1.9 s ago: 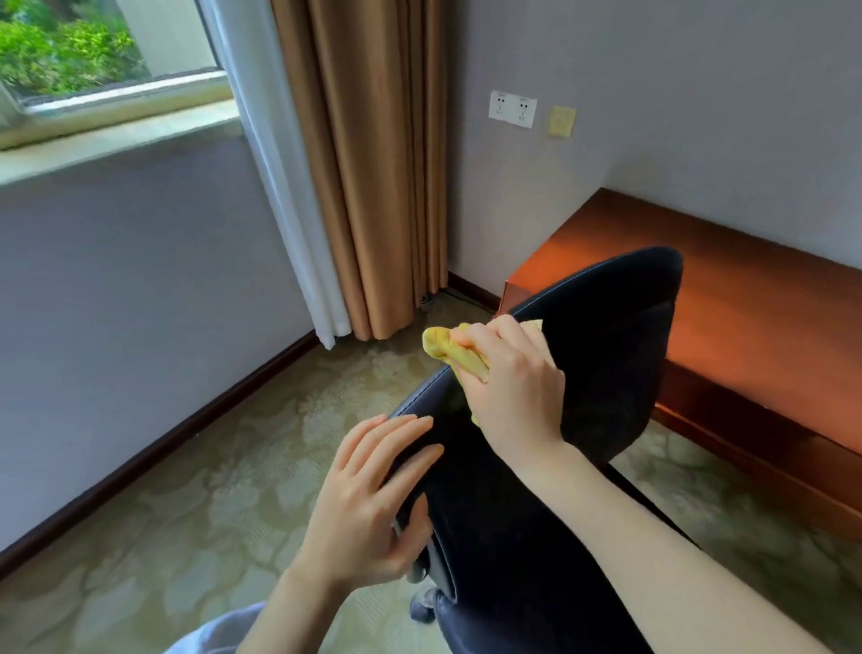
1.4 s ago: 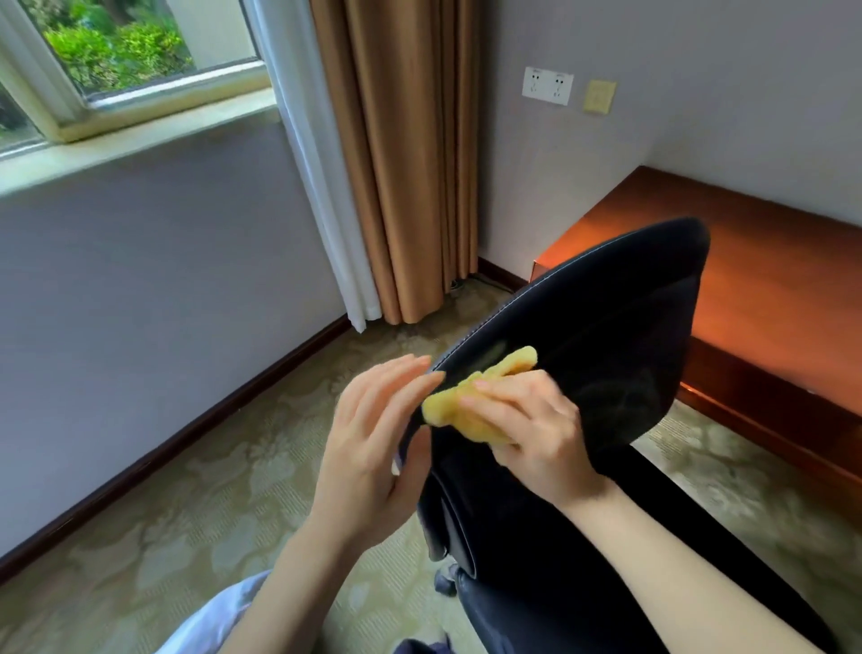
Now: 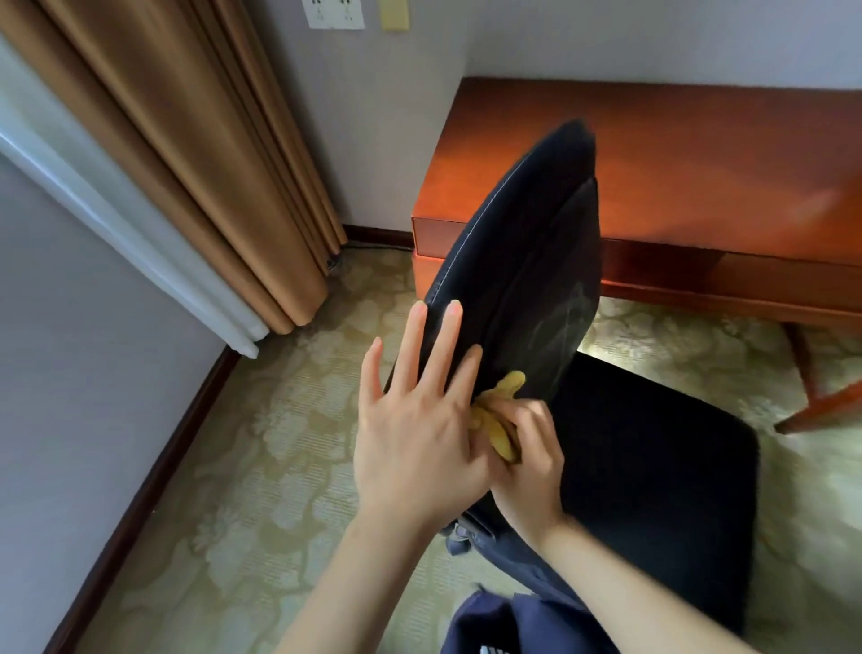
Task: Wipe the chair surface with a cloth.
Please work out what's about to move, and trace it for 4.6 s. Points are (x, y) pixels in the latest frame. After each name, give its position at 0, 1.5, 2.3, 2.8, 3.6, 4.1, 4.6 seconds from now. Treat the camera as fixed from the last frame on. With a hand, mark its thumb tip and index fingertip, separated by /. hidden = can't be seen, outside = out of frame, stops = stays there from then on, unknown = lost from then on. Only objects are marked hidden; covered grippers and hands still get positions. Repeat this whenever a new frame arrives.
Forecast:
yellow cleaning cloth: (496, 418) (489, 437) (550, 298) (627, 243) (483, 404) (495, 277) (453, 340)
black leather swivel chair: (545, 398) (571, 490) (542, 406) (540, 380) (565, 407) (554, 399) (543, 396)
left hand: (470, 430)/(466, 364) (460, 454)/(466, 390) (454, 387)/(450, 341) (463, 356)/(468, 309) (436, 377)/(469, 323) (392, 432)/(407, 378) (402, 435)/(404, 375)
right hand: (477, 423)/(479, 397) (478, 448)/(482, 409) (541, 297)/(562, 283) (625, 245)/(637, 240) (474, 406)/(474, 406) (498, 273)/(509, 255) (451, 350)/(444, 341)

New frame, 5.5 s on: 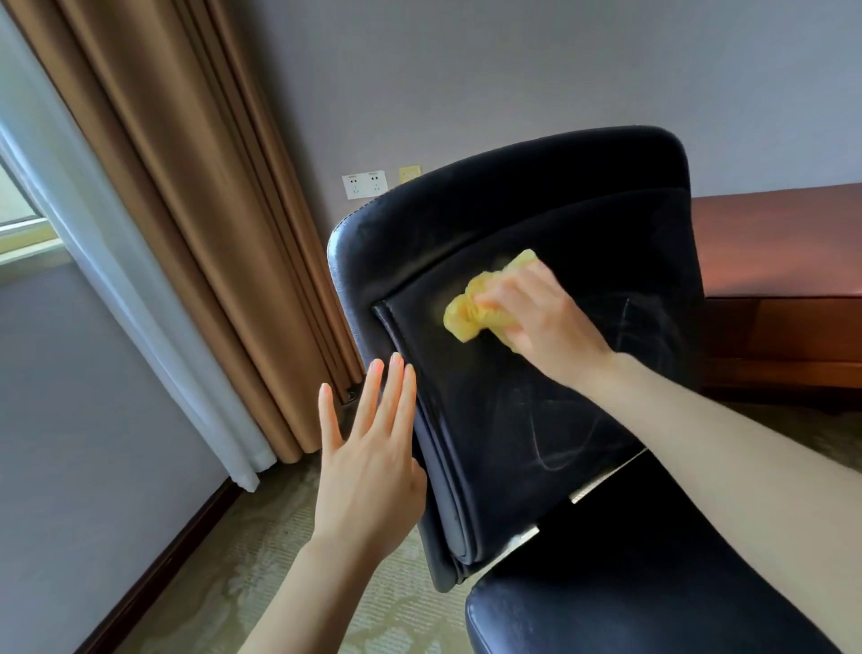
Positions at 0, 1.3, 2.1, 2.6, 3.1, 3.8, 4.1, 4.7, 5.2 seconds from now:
yellow cleaning cloth: (482, 302) (520, 412) (559, 362) (602, 317) (572, 265) (750, 275) (634, 221) (661, 295) (703, 194)
black leather swivel chair: (559, 398) (577, 374) (590, 336) (614, 335) (632, 314) (663, 312) (642, 316) stops
left hand: (396, 468)/(401, 372) (478, 413)/(456, 344) (490, 437)/(461, 333) (505, 404)/(469, 316) (529, 367)/(490, 295) (628, 340)/(575, 280) (603, 351)/(557, 286) (607, 350)/(554, 289) (624, 334)/(560, 287)
right hand: (499, 317)/(483, 302) (514, 409)/(508, 420) (557, 353)/(559, 375) (609, 318)/(610, 337) (575, 274)/(568, 280) (766, 281)/(779, 295) (648, 230)/(638, 253) (675, 304)/(657, 321) (700, 177)/(694, 195)

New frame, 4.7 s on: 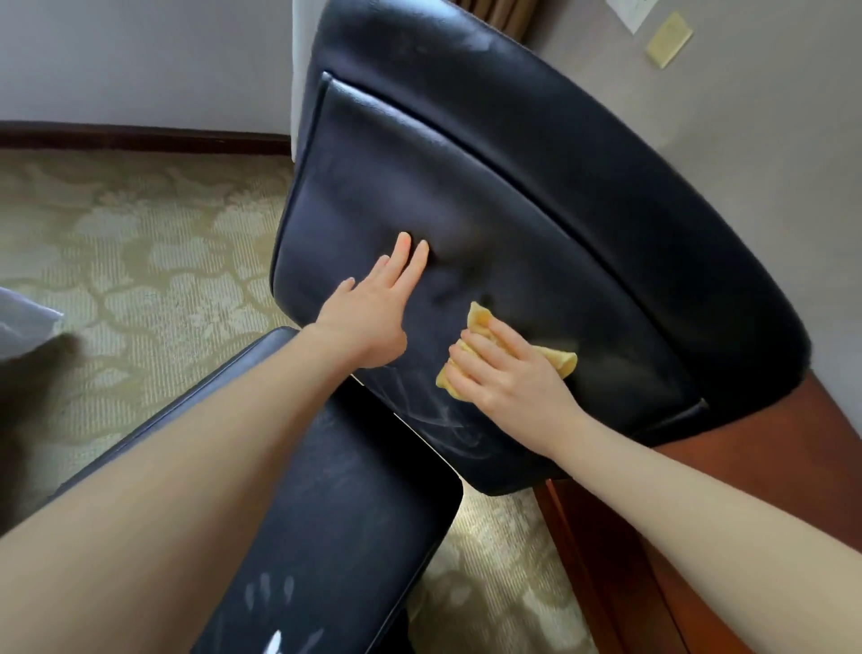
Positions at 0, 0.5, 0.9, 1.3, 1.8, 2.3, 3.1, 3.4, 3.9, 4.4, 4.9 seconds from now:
yellow cleaning cloth: (492, 353) (625, 338) (587, 300) (547, 434) (669, 322) (572, 414) (372, 211) (372, 331) (519, 407) (421, 240) (428, 385)
black leather swivel chair: (451, 337) (435, 336) (442, 343) (446, 340) (440, 335) (442, 333) (401, 340) (391, 341) (414, 341) (395, 341) (398, 349)
left hand: (390, 322)/(423, 239) (404, 328)/(409, 238) (448, 351)/(453, 258) (438, 356)/(454, 257) (434, 349)/(454, 250) (431, 349)/(456, 250) (318, 368)/(302, 289) (291, 388)/(267, 316) (351, 344)/(353, 261) (326, 348)/(333, 276) (317, 389)/(316, 321)
right hand: (478, 368)/(464, 362) (648, 323)/(621, 328) (601, 285)/(576, 290) (542, 420)/(526, 436) (677, 305)/(660, 300) (571, 406)/(556, 409) (368, 205)/(356, 204) (361, 339)/(366, 353) (510, 413)/(513, 413) (403, 245)/(401, 253) (423, 386)/(417, 394)

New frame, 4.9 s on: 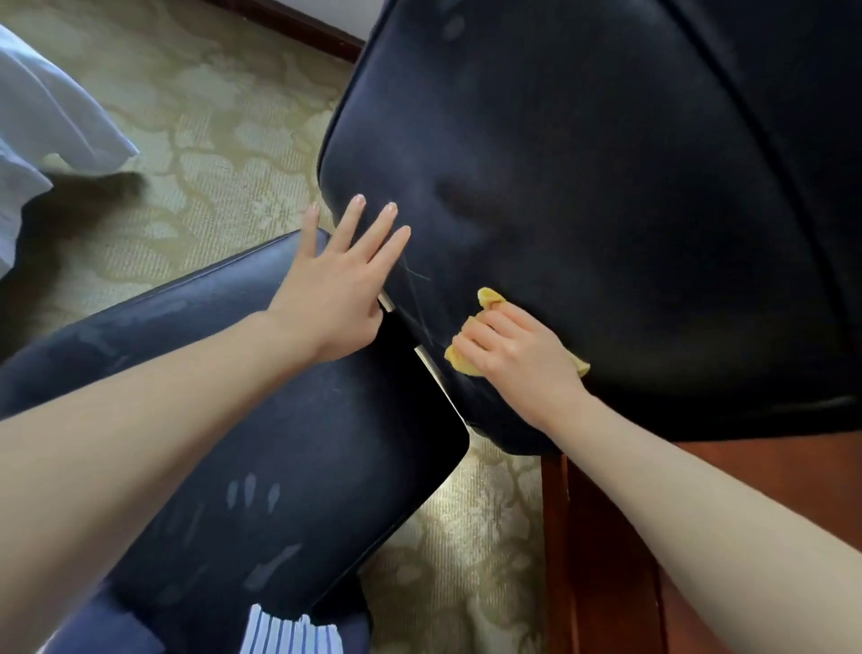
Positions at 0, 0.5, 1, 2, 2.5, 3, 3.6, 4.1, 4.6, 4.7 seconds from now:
yellow cleaning cloth: (492, 340) (633, 384) (521, 118) (506, 376) (578, 157) outside (403, 207) (545, 367) (540, 179) (502, 142)
black leather swivel chair: (478, 283) (504, 279) (469, 260) (471, 275) (492, 252) (443, 232) (442, 282) (505, 322) (499, 306) (490, 303)
left hand: (373, 292)/(401, 215) (444, 282)/(487, 188) (380, 291)/(412, 201) (389, 269)/(423, 172) (419, 259)/(462, 165) (297, 220)/(309, 124) (281, 284)/(286, 204) (448, 296)/(487, 215) (456, 300)/(493, 210) (448, 298)/(484, 212)
right hand: (487, 338)/(474, 346) (626, 386)/(603, 382) (520, 113)/(496, 132) (491, 376)/(511, 413) (589, 144)/(565, 170) outside (386, 228)/(399, 252) (526, 405)/(521, 416) (563, 171)/(531, 181) (513, 137)/(492, 148)

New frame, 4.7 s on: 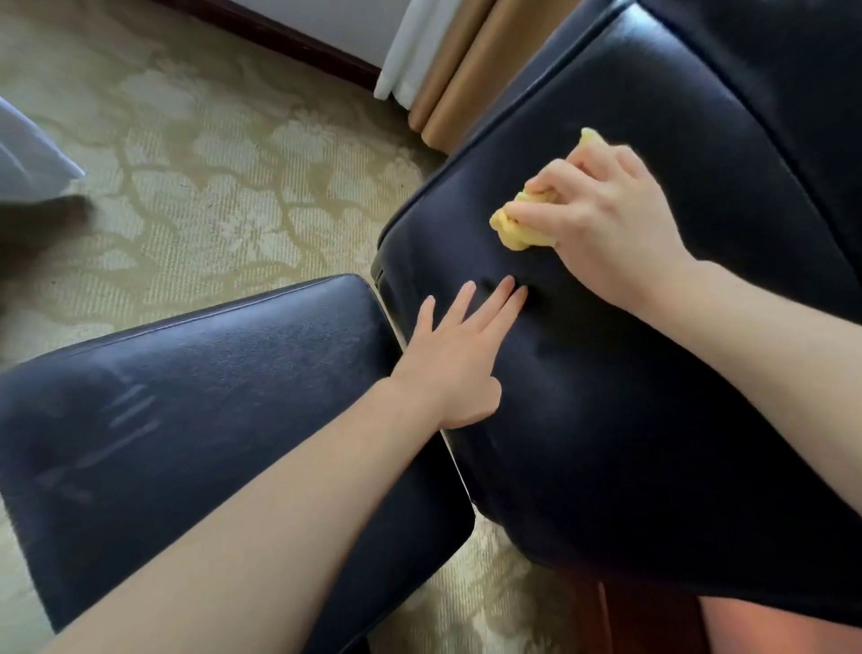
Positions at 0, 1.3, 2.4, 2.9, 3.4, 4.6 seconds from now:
yellow cleaning cloth: (541, 209) (561, 424) (394, 271) (482, 455) (589, 459) (374, 277)
black leather swivel chair: (532, 371) (531, 368) (473, 341) (520, 377) (544, 372) (465, 345)
left hand: (485, 365)/(520, 276) (445, 354)/(478, 268) (339, 351)/(357, 280) (430, 362)/(485, 288) (467, 370)/(513, 285) (325, 333)/(326, 250)
right hand: (555, 205)/(529, 213) (538, 436)/(540, 451) (366, 302)/(372, 301) (478, 505)/(482, 498) (602, 502)/(591, 504) (360, 306)/(371, 305)

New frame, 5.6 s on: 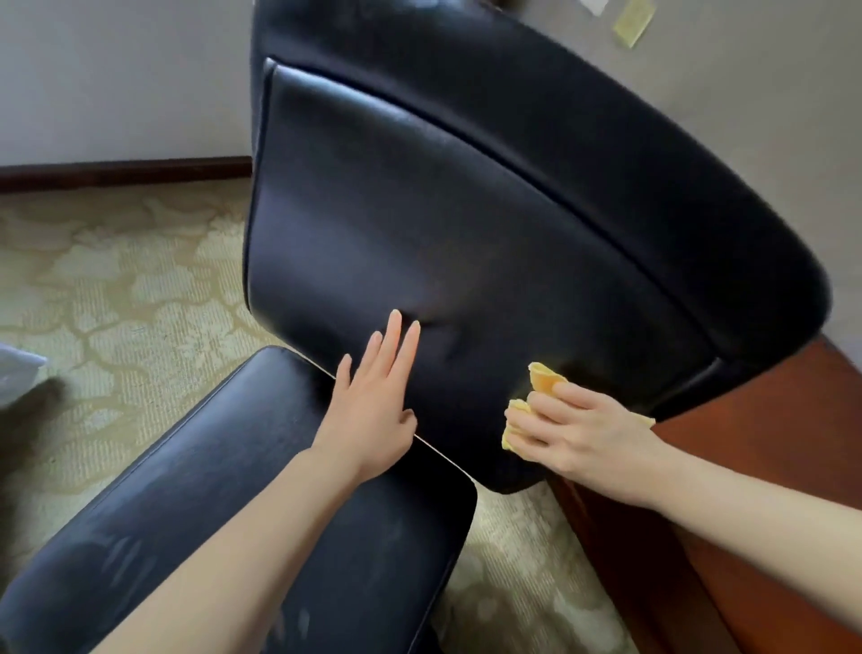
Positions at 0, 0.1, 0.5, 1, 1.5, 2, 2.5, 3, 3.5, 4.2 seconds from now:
yellow cleaning cloth: (550, 407) (580, 380) (576, 275) (533, 410) (641, 369) (565, 98) (637, 190) (830, 254) (819, 290) outside
black leather swivel chair: (444, 357) (453, 354) (442, 362) (481, 383) (501, 373) (524, 372) (540, 396) (555, 400) (564, 414) outside
left hand: (402, 403)/(410, 315) (411, 398)/(421, 307) (416, 426)/(425, 322) (453, 380)/(468, 264) (563, 325)/(598, 221) (501, 300)/(522, 158) (567, 268)/(599, 134) (664, 229)/(707, 106) (673, 270)/(729, 162) outside
right hand: (538, 428)/(533, 428) (579, 392)/(564, 399) (573, 284)/(549, 297) (519, 431)/(521, 439) (627, 380)/(613, 389) (539, 109)/(529, 158) (625, 217)/(591, 227) (837, 273)/(827, 228) (825, 260)/(831, 215) outside

